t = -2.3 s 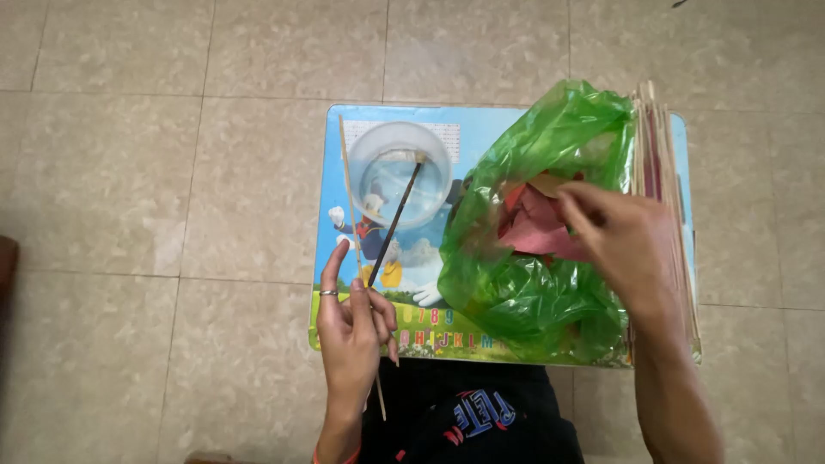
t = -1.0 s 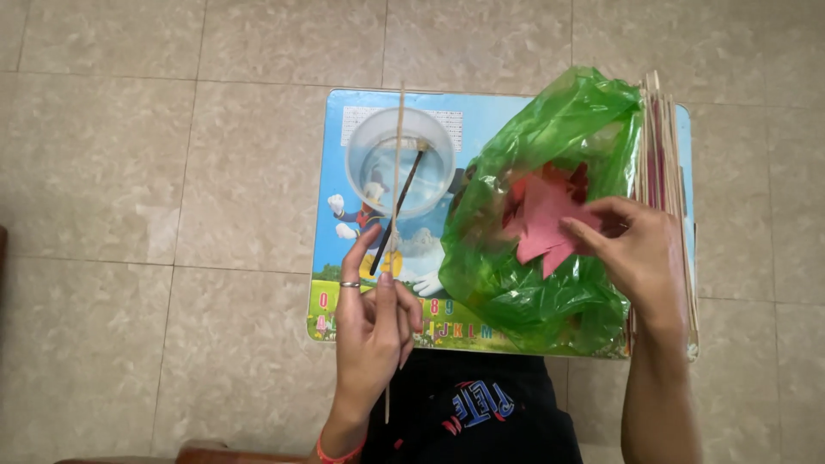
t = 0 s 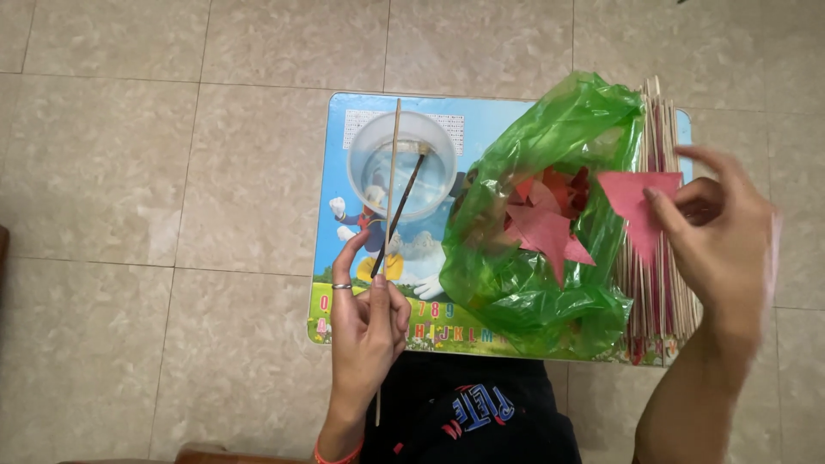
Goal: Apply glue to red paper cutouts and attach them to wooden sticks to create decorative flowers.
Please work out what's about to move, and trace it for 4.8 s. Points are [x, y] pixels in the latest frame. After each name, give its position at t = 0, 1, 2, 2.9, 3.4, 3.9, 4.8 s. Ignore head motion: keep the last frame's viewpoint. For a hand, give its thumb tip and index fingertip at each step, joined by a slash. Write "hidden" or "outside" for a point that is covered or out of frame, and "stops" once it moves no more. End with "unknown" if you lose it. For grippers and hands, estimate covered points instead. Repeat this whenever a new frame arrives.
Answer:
thin wooden stick: [387, 262] [490, 211] [508, 238] [464, 299] [463, 310] [477, 304] [499, 234]
red paper pennant cutout: [638, 206] [455, 260] [389, 209] [427, 193] [432, 197] [422, 199] [437, 262]
left hand: [382, 276]/[368, 234] [410, 291]/[386, 231] [373, 218]/[380, 201] [401, 234]/[401, 200] [408, 242]/[402, 209] [397, 230]/[390, 195] [406, 212]/[424, 190]
right hand: [653, 191]/[678, 154] [460, 246]/[463, 249] [505, 193]/[493, 212] [462, 308]/[459, 345] [459, 308]/[455, 344] [471, 311]/[463, 341] [470, 253]/[464, 253]

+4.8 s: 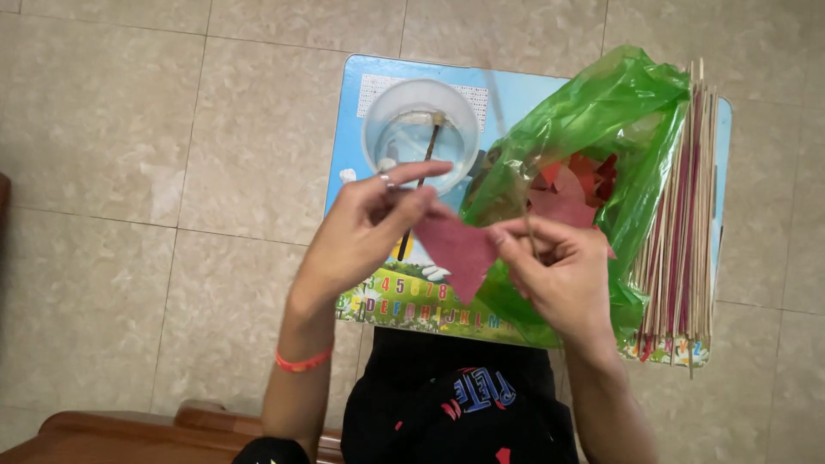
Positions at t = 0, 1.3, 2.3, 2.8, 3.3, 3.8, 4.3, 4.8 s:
thin wooden stick: [526, 222] [522, 227] [497, 292] [471, 289] stops
red paper pennant cutout: [459, 247] [475, 235] [472, 163] [469, 162] [478, 164] [481, 167] [482, 181] [485, 185]
left hand: [431, 194]/[450, 170] [454, 238]/[462, 226] [435, 181]/[450, 170] [438, 182]/[459, 188] [426, 187]/[449, 165] [447, 192]/[457, 176] [452, 197]/[452, 181] [464, 202]/[459, 180]
right hand: [493, 240]/[486, 240] [498, 235]/[497, 196] [489, 276]/[458, 283] [466, 271]/[441, 282] [469, 269]/[440, 289] [470, 270]/[434, 290] [469, 256]/[457, 240] [470, 236]/[464, 232]

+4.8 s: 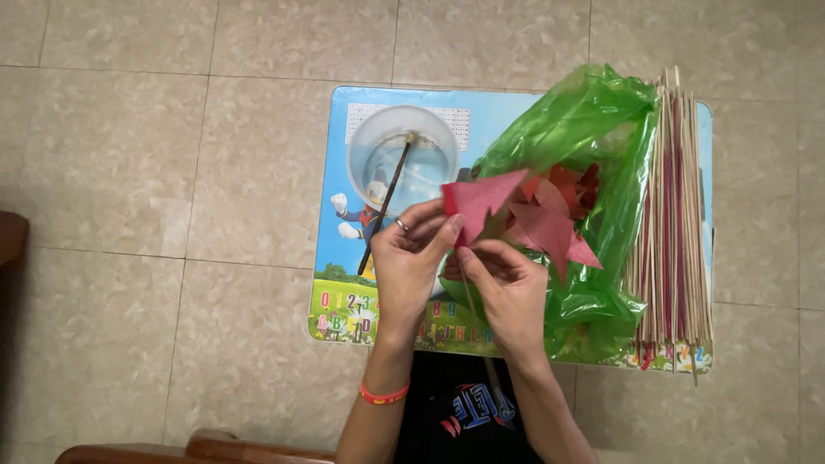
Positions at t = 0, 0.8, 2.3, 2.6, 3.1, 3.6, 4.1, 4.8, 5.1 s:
thin wooden stick: [472, 307] [456, 307] [455, 311] [465, 293] [451, 293] [417, 228] [417, 247] stops
red paper pennant cutout: [477, 201] [486, 215] [483, 209] [492, 198] [469, 194] [446, 125] [442, 152] stops
red paper pennant cutout: [545, 229] [545, 229] [545, 229] [545, 229] [545, 229] [545, 229] [545, 229] [585, 226] [595, 253]
clear plastic glue tub: [402, 161] [402, 161] [402, 161] [402, 161] [399, 164] [345, 163] [349, 173] stops
dark-handled paintbrush: [387, 202] [387, 202] [387, 202] [387, 202] [379, 205] [326, 205] [330, 216] stops
green plastic bag of cutouts: [557, 217] [557, 217] [557, 217] [557, 217] [557, 217] [550, 199] [564, 205] stops
left hand: [456, 220]/[450, 199] [459, 224]/[464, 218] [455, 225]/[458, 212] [280, 252]/[319, 231] [352, 175]/[353, 192] [299, 172]/[309, 181] [229, 223]/[213, 199] [462, 339]/[469, 327] [494, 311]/[504, 290]
right hand: [467, 253]/[461, 249] [464, 252]/[460, 247] [466, 249]/[458, 247] [475, 236]/[467, 239] [456, 233]/[451, 233] [428, 174]/[444, 146] [522, 258]/[508, 251] [607, 241]/[605, 243] [628, 255]/[629, 248]

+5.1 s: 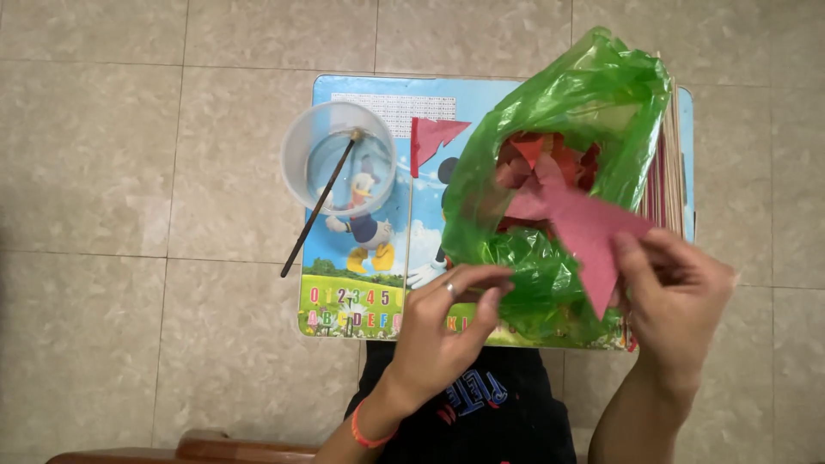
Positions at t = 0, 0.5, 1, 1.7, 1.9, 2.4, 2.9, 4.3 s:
red paper pennant cutout: [590, 236] [536, 261] [548, 244] [562, 212] stops
dark-handled paintbrush: [321, 202] [321, 202] [321, 202] [321, 202] [321, 202] [321, 202] [321, 202] [426, 188]
thin wooden stick: hidden hidden hidden hidden [660, 232] [703, 264] [455, 289] [343, 246]
left hand: [495, 291]/[504, 271] [508, 265]/[517, 247] [497, 260]/[506, 248] [500, 255]/[509, 233] [495, 257]/[508, 245] [485, 258]/[498, 248] [448, 269]/[468, 265] [341, 242]/[343, 212]
right hand: [622, 237]/[622, 232] [571, 261]/[571, 234] [573, 248]/[576, 239] [655, 228]/[675, 222] [654, 226]/[665, 224] [715, 241]/[709, 244] [455, 300]/[453, 298] [448, 194]/[425, 189]

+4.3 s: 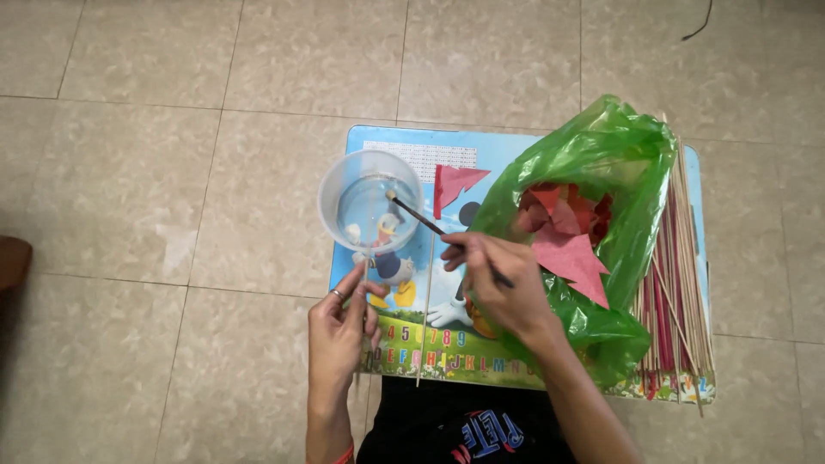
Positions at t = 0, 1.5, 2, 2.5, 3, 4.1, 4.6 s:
dark-handled paintbrush: [447, 237] [461, 236] [447, 245] [444, 234] [437, 226] [442, 236] [418, 235]
thin wooden stick: [363, 290] [367, 278] [365, 282] [362, 283] [363, 282] [360, 285] [350, 280]
right hand: [468, 243]/[445, 238] [503, 246]/[466, 241] [491, 254]/[457, 249] [479, 247]/[449, 239] [471, 246]/[442, 235] [477, 253]/[446, 244] [429, 264]/[420, 234]

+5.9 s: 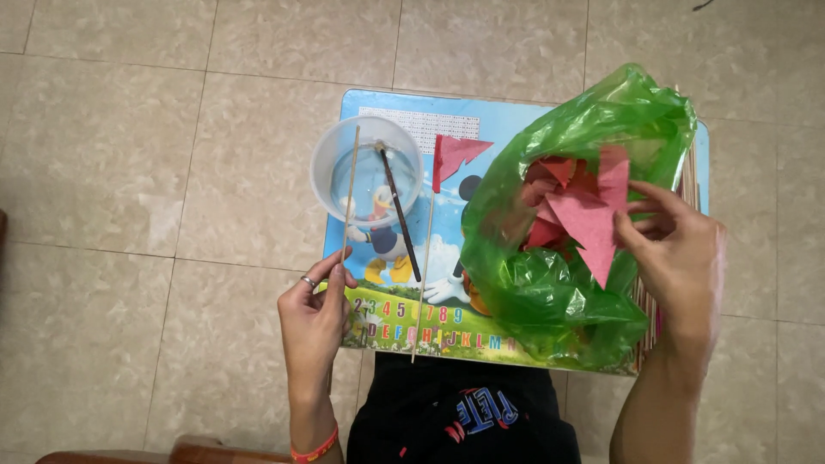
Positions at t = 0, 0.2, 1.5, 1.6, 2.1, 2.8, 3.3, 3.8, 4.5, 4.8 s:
red paper pennant cutout: [588, 227] [581, 238] [402, 284] [402, 284] [402, 284] [405, 256] [420, 184] [404, 140] [424, 150] [445, 161]
dark-handled paintbrush: [400, 211] [400, 211] [400, 211] [400, 211] [400, 211] [400, 211] [400, 211] [400, 211] [400, 211] [359, 217]
thin wooden stick: [343, 258] [342, 259] [368, 251] [370, 257] [355, 245] [360, 241] [352, 242] [364, 249] [428, 284] [364, 258]
left hand: [343, 269]/[348, 249] [342, 269]/[349, 249] [373, 268]/[371, 247] [378, 270]/[376, 249] [367, 259]/[365, 238] [378, 256]/[381, 233] [358, 257]/[373, 233] [364, 267]/[384, 246] [425, 300]/[448, 297] [368, 272]/[387, 263]
right hand: [618, 215]/[632, 183] [607, 229]/[646, 175] [396, 258]/[392, 229] [388, 253]/[387, 223] [422, 237]/[415, 227] [417, 247]/[412, 264] [444, 181]/[436, 185] [432, 134]/[421, 146] [450, 146]/[446, 150] [460, 154]/[459, 163]

